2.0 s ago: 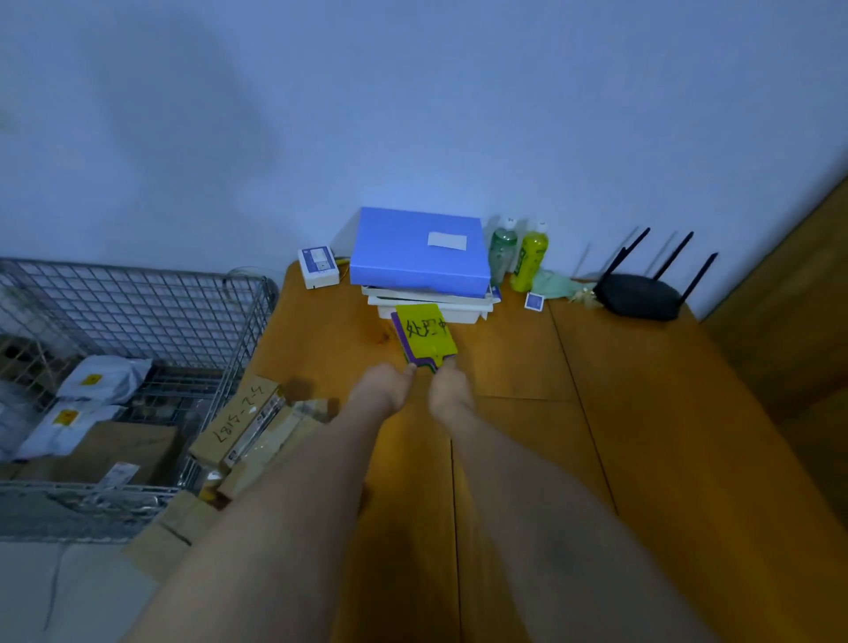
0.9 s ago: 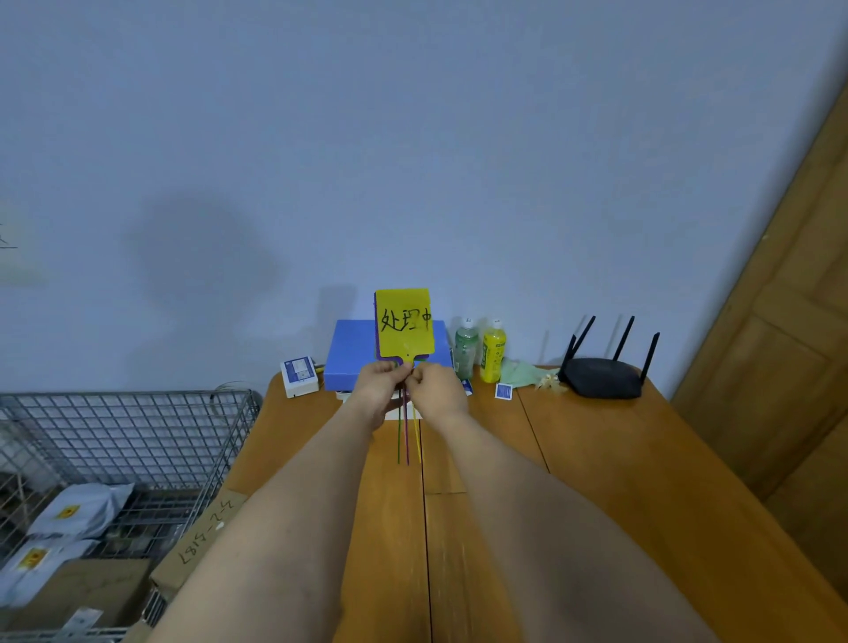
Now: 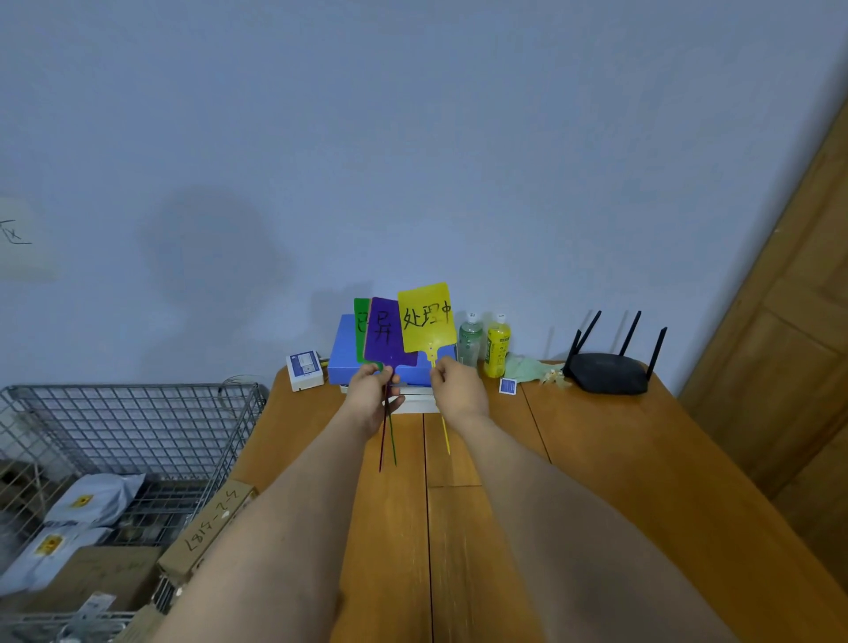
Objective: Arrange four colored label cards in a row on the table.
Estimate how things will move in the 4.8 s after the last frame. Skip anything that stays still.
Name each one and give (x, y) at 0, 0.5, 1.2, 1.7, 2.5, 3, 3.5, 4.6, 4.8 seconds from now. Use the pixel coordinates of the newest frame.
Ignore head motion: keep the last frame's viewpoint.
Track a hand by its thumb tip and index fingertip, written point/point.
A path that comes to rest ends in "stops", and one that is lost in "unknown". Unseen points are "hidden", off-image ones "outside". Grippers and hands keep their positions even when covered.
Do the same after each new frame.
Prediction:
yellow label card: (427, 317) (433, 368) (379, 531) (374, 534) (383, 527) stops
purple label card: (387, 331) (349, 353) (318, 409) (323, 427) (364, 396) (417, 389) (493, 439) (463, 523) (468, 523)
pink label card: hidden hidden (344, 412) (348, 433) (337, 397) (384, 397) (413, 422) (392, 469) (394, 470)
green label card: (360, 327) (317, 354) (304, 442) (310, 458) (329, 409) (372, 411) (402, 453) (415, 483) (417, 483)
left hand: (391, 371)/(388, 370) (350, 390)/(355, 392) (320, 443)/(329, 447) (323, 460)/(335, 464) (370, 434)/(363, 434) (412, 431)/(409, 433) (426, 452)/(428, 457) (402, 493)/(406, 504) (402, 493)/(405, 504)
right hand: (437, 370)/(438, 381) (436, 413)/(435, 424) (391, 568)/(388, 573) (380, 576)/(382, 583) (369, 440)/(368, 449) (418, 437)/(418, 442) (501, 476)/(501, 482) (473, 553)/(478, 558) (475, 557)/(480, 563)

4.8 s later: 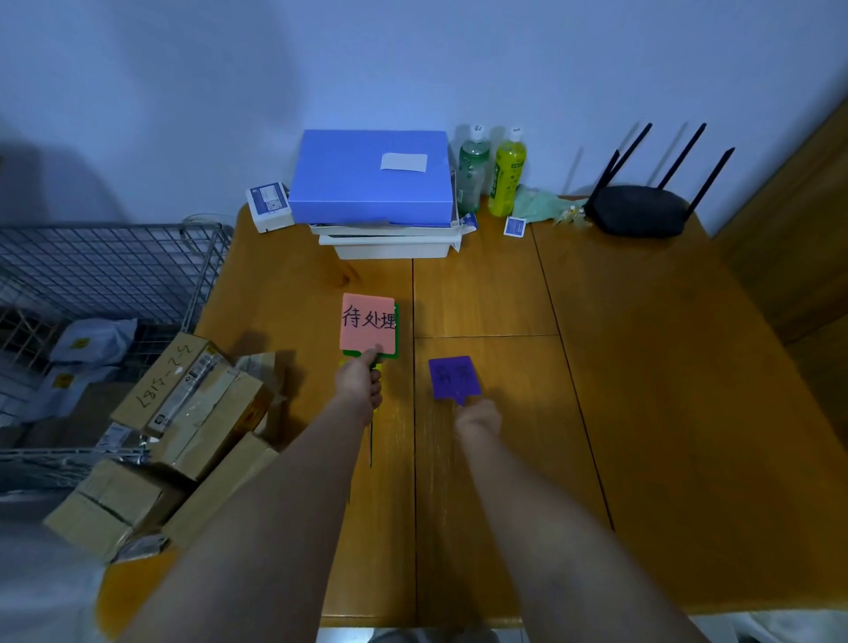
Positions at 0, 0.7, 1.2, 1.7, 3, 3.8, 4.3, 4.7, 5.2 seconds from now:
pink label card: (368, 323) (374, 317) (428, 270) (507, 265) hidden hidden (573, 376) stops
green label card: (396, 338) (402, 331) (403, 300) (464, 265) (486, 325) (496, 336) (580, 292) (656, 292) (747, 291)
left hand: (379, 348)/(383, 360) (387, 342)/(391, 356) (431, 311)/(440, 319) (505, 309)/(506, 306) (503, 359)/(502, 360) (513, 367)/(509, 369) (592, 331)/(601, 335) (668, 337)/(674, 343) (764, 334)/(753, 335)
right hand: (461, 408)/(465, 413) (467, 410)/(477, 415) (452, 315)/(450, 325) (506, 326)/(513, 322) unknown

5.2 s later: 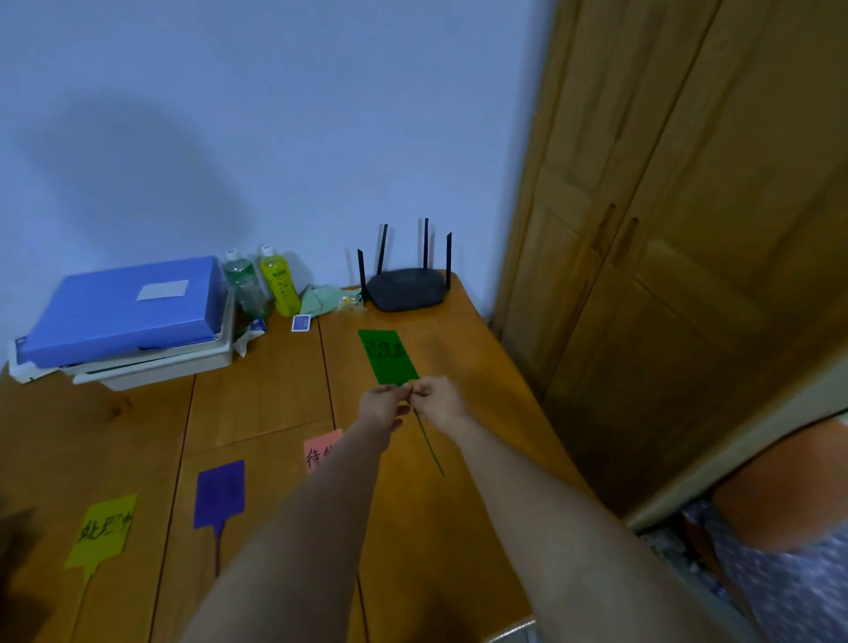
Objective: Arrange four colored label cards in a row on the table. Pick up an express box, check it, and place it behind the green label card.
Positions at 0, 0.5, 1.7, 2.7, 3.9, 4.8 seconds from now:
green label card: (388, 357) (445, 380) (424, 417) (417, 424) stops
left hand: (408, 388)/(408, 390) (390, 429)/(384, 435) (346, 474)/(339, 475) outside outside outside
right hand: (411, 398)/(416, 409) (458, 410)/(459, 419) (436, 435)/(444, 442) (185, 490)/(196, 493) outside/(24, 583) outside

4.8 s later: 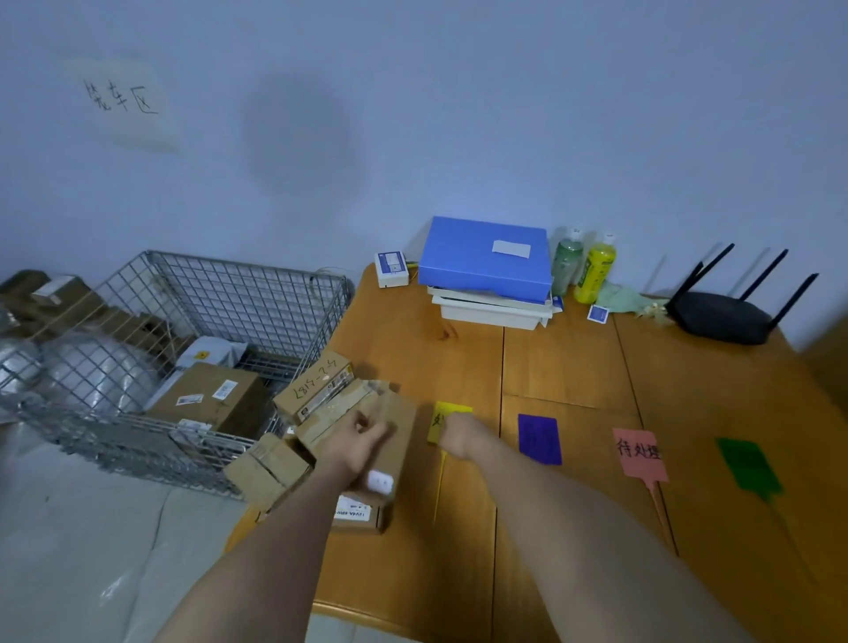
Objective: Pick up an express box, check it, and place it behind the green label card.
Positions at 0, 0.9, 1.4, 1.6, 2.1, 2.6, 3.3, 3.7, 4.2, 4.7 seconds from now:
long cardboard box with red-stamped label: (382, 445) (486, 270) (679, 52) outside (721, 56) (584, 240) (711, 335) outside outside outside
left hand: (393, 420)/(373, 425) (450, 257)/(455, 252) (604, 134)/(561, 43) (658, 112)/outside (629, 134)/(588, 43) (551, 257)/(530, 233) (683, 351)/(662, 312) (841, 414)/(805, 368) outside outside/(814, 469)
right hand: (445, 438)/(449, 454) (515, 255)/(486, 264) (722, 47)/(660, 49) (838, 1)/outside (759, 58)/(713, 47) (621, 227)/(583, 242) (755, 325)/(737, 337) outside outside outside

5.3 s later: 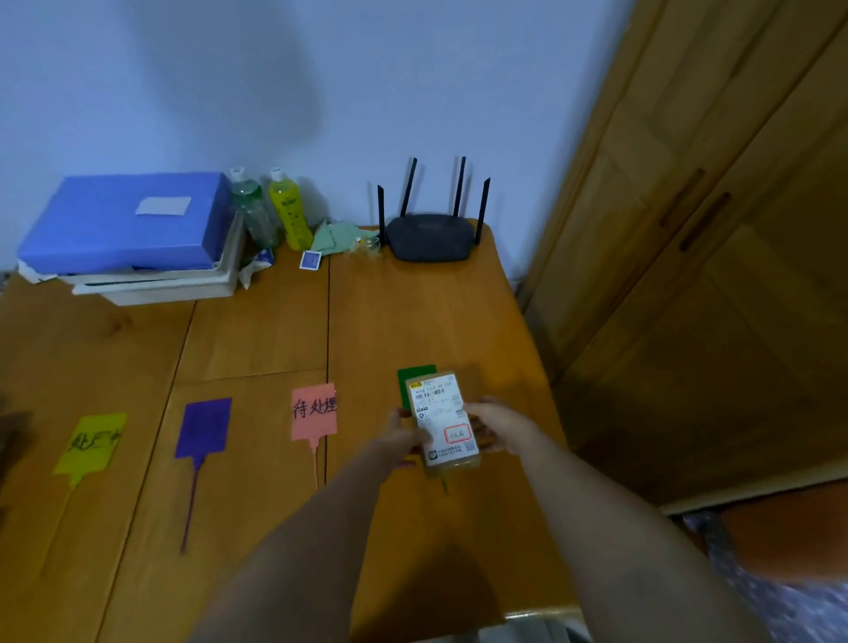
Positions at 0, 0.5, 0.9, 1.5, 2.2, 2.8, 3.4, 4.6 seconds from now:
long cardboard box with red-stamped label: (443, 420) (442, 452) (436, 456) stops
left hand: (431, 443)/(418, 420) (429, 472)/(413, 450) (424, 473)/(409, 451) (415, 466)/(398, 458) (117, 529)/(111, 516) outside outside outside
right hand: (460, 410)/(463, 411) (458, 442)/(461, 442) (455, 447)/(457, 447) (463, 427)/(464, 434) (239, 450)/(248, 462) outside/(2, 533) outside outside

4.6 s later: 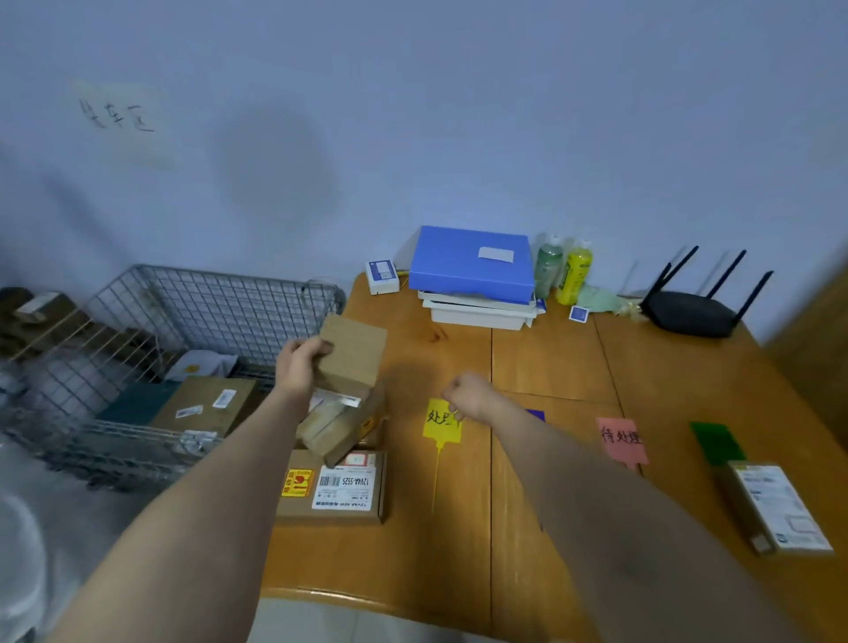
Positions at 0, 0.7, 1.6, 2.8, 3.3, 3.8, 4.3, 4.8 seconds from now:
small squarish cardboard box with white label: (348, 358) (539, 350) (558, 305) (710, 173) (540, 312) (566, 395) (740, 485) outside
left hand: (328, 346)/(322, 349) (529, 414)/(550, 345) (551, 294)/(538, 287) (684, 158)/(622, 130) (527, 291)/(517, 295) (556, 375)/(543, 376) (725, 455)/(703, 458) outside
right hand: (443, 393)/(445, 404) (575, 332)/(538, 350) (609, 251)/(574, 270) (813, 156)/(758, 111) (580, 290)/(561, 280) (601, 383)/(577, 386) (799, 480)/(763, 480) outside

